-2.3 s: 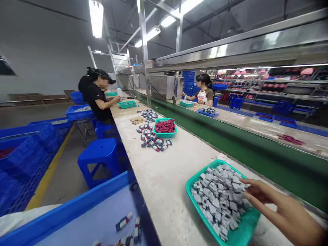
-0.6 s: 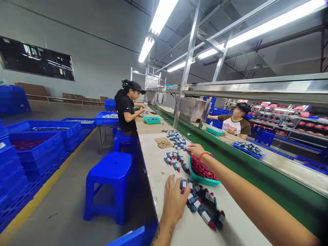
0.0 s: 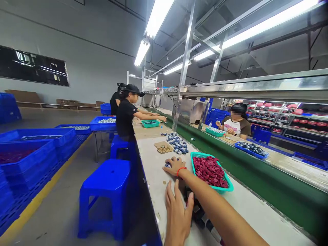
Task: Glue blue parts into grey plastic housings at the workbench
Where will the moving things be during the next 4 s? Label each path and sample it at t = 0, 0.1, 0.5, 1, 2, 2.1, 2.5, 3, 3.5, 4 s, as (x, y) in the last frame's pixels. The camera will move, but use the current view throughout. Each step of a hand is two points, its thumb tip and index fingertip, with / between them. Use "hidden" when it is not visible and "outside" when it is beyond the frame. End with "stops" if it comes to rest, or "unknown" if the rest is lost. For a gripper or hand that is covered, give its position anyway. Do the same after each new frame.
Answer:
first handful of blue and grey parts: (201, 217) (201, 217) outside outside hidden hidden hidden hidden hidden hidden
second handful of blue and grey parts: (172, 165) (171, 168) (204, 219) (220, 224) (220, 224) (220, 224) (220, 224) (220, 224) (226, 225) (227, 221)
left hand: (186, 193)/(175, 181) (181, 191)/(171, 181) (200, 210)/(193, 198) outside outside unknown
right hand: (166, 167)/(168, 162) (166, 171)/(168, 165) (191, 227)/(187, 205) outside outside unknown

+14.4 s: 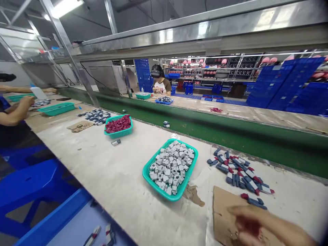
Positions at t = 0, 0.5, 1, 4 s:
blue part with grey sleeve: (167, 124) (167, 124) (168, 122) (317, 238)

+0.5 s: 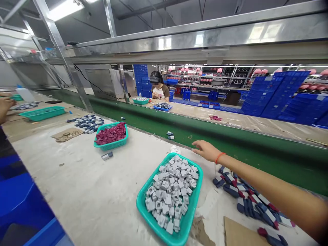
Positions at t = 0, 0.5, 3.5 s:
blue part with grey sleeve: (170, 135) (167, 133) outside
right hand: (191, 149)/(191, 146) (165, 136)/(167, 134) outside

